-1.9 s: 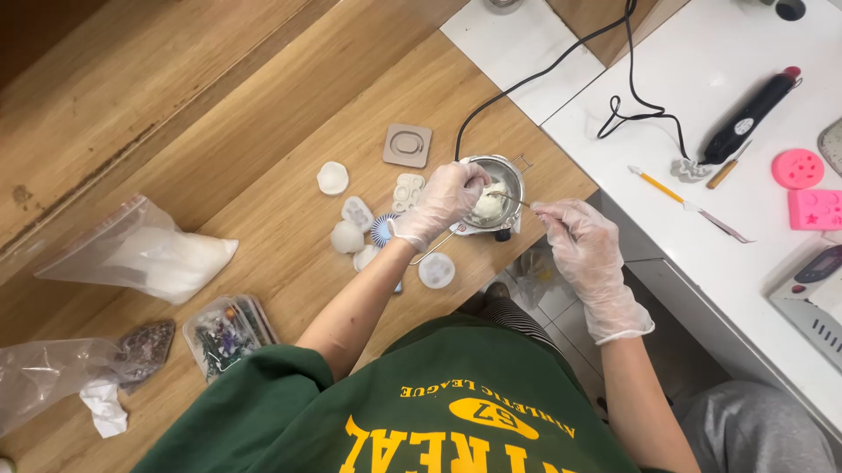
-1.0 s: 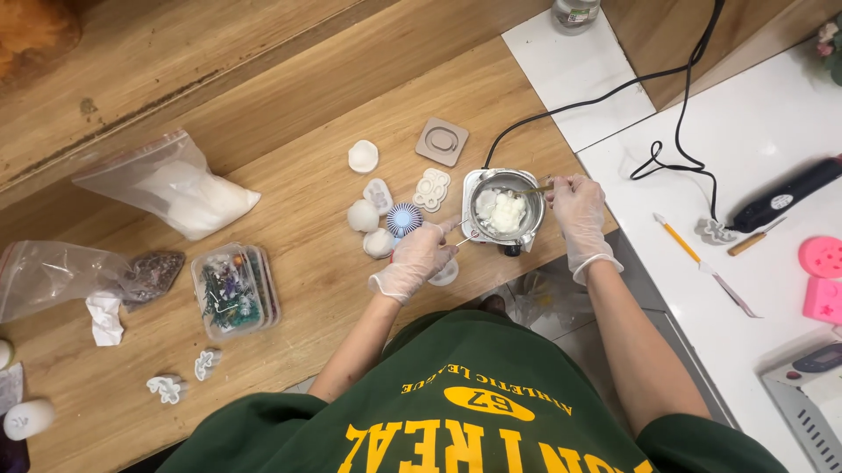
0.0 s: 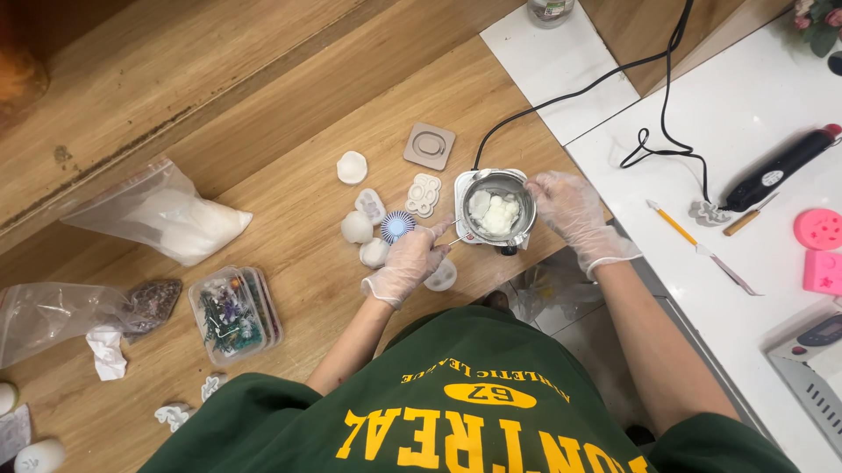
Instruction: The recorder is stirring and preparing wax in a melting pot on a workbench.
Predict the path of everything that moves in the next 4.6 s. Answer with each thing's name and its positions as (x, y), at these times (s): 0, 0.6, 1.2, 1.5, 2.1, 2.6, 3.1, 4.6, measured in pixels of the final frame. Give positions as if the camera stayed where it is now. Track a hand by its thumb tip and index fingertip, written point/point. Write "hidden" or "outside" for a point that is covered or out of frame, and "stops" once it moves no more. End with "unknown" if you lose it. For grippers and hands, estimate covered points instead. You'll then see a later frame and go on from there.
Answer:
small gold metal stirring spoon: (521, 191) (525, 191) (523, 194) (526, 193) (524, 193) (520, 194) (513, 197) (498, 209)
right hand: (528, 185)/(534, 187) (543, 188)/(540, 186) (540, 201)/(538, 198) (544, 192)/(541, 192) (545, 187)/(543, 187) (537, 193)/(535, 193) (525, 200)/(524, 198) (500, 238)/(498, 221)

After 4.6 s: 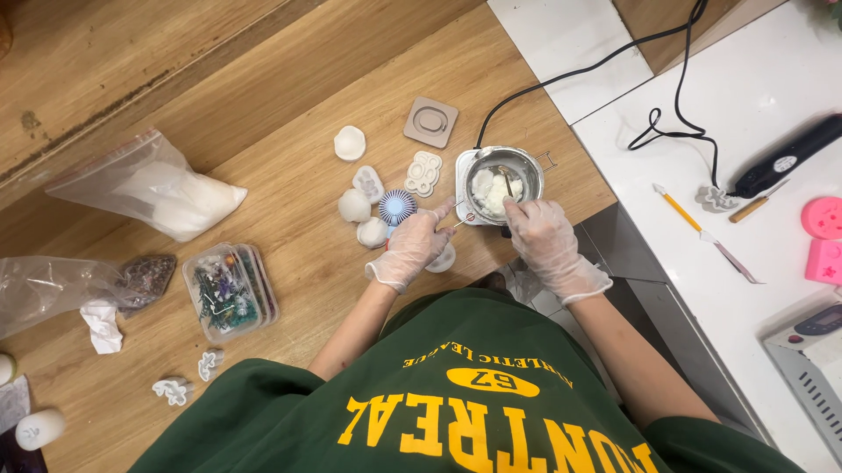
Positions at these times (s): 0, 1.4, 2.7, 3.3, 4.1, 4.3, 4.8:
small gold metal stirring spoon: (508, 188) (513, 199) (510, 211) (541, 183) (515, 193) (510, 185) (502, 182)
right hand: (510, 218)/(508, 200) (523, 235)/(513, 217) (529, 250)/(514, 233) (570, 192)/(562, 185) (520, 206)/(513, 200) (524, 201)/(521, 192) (511, 192)/(508, 187)

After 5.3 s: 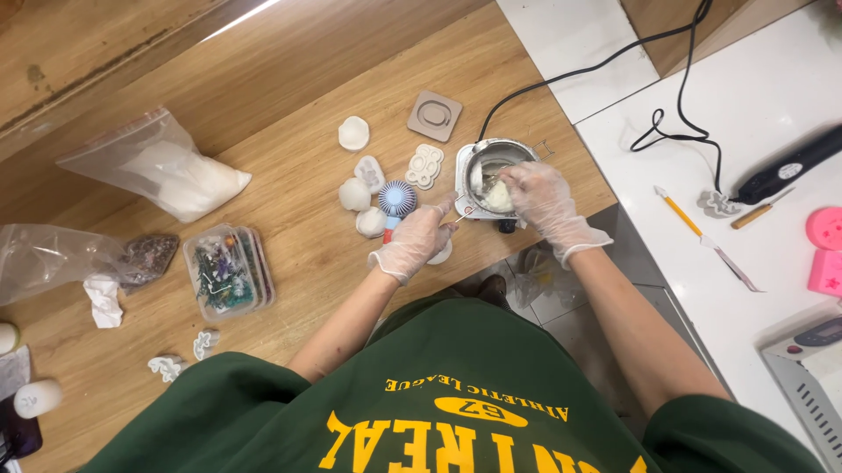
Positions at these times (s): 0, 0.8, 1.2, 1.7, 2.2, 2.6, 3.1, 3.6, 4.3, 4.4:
small gold metal stirring spoon: (500, 177) (508, 164) (533, 170) (527, 180) (516, 173) (516, 183) (519, 173) (504, 176) stops
right hand: (503, 179)/(506, 179) (511, 163)/(513, 166) (548, 164)/(547, 160) (547, 167)/(544, 174) (538, 167)/(534, 170) (529, 181)/(526, 178) (532, 169)/(531, 168) (516, 183)/(512, 179) stops

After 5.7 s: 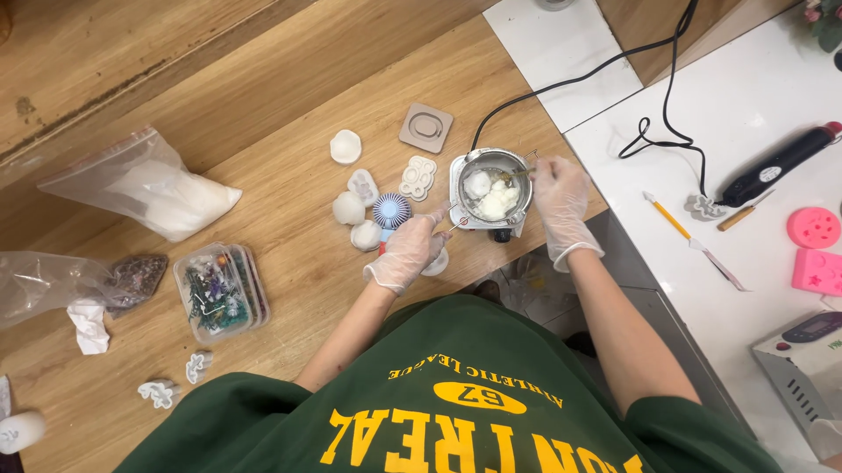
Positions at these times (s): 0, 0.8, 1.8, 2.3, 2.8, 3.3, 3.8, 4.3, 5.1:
small gold metal stirring spoon: (521, 172) (512, 179) (520, 191) (515, 185) (520, 183) (510, 176) (511, 181) (513, 181) (518, 182)
right hand: (540, 162)/(537, 170) (522, 174)/(517, 173) (538, 200)/(535, 195) (527, 185)/(521, 183) (535, 179)/(532, 179) (518, 178)/(516, 177) (518, 181)/(517, 180) (525, 176)/(522, 181) (532, 181)/(529, 178)

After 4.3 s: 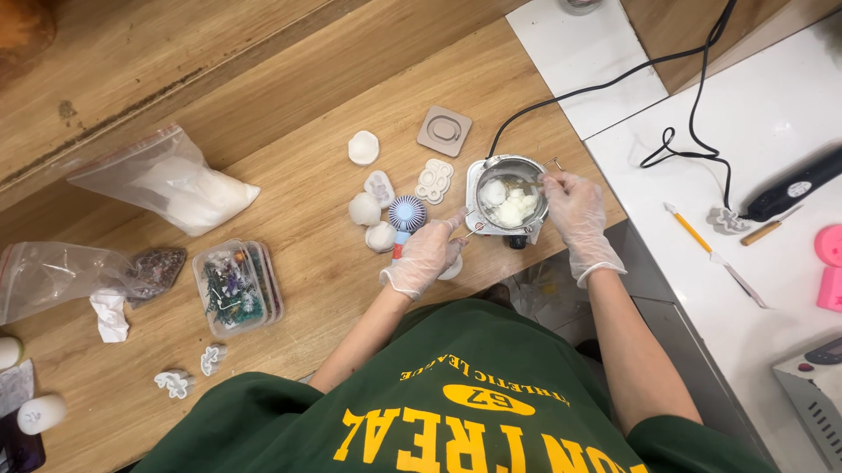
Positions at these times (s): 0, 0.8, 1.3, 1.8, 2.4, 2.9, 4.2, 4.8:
small gold metal stirring spoon: (534, 183) (540, 184) (535, 189) (536, 202) stops
yellow sculpting tool with white tips: (693, 233) (693, 233) (693, 233) (693, 233) (674, 229) (674, 195) (555, 212) (556, 213)
right hand: (547, 179)/(544, 183) (555, 184)/(552, 181) (552, 194)/(549, 190) (622, 204)/(625, 199) (678, 249)/(687, 244) (639, 194)/(642, 195) (550, 194)/(551, 194) (551, 195)/(551, 195)

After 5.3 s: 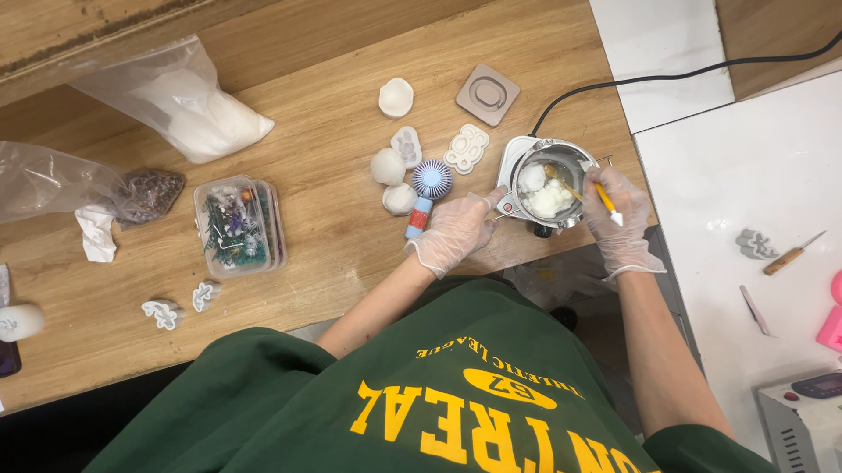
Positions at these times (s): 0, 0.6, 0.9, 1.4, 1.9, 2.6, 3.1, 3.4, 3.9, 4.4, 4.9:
small gold metal stirring spoon: (568, 188) (568, 188) (568, 188) (568, 188) (568, 188) (568, 188) (577, 195) (582, 199) (583, 202) (587, 199) (596, 187)
yellow sculpting tool with white tips: (604, 196) (614, 195) (597, 201) (599, 195) (594, 186) (608, 218) (621, 225) (635, 223) (641, 215) (661, 219) (664, 182)
left hand: (493, 224)/(501, 188) (492, 224)/(500, 186) (491, 225)/(500, 188) (490, 223)/(499, 190) (490, 225)/(499, 189) (499, 232)/(493, 182) (573, 198)/(578, 191) (566, 189)/(569, 188) (570, 185)/(570, 184) (563, 185)/(558, 189) (539, 175)/(547, 154)
right hand: (589, 176)/(591, 177) (605, 182)/(603, 181) (589, 192)/(592, 190) (587, 187)/(587, 183) (582, 179)/(579, 170) (584, 209)/(593, 205) (592, 211)/(605, 210) (605, 209)/(615, 211) (628, 205)/(635, 204) (636, 210)/(638, 208) (666, 164)/(663, 180)

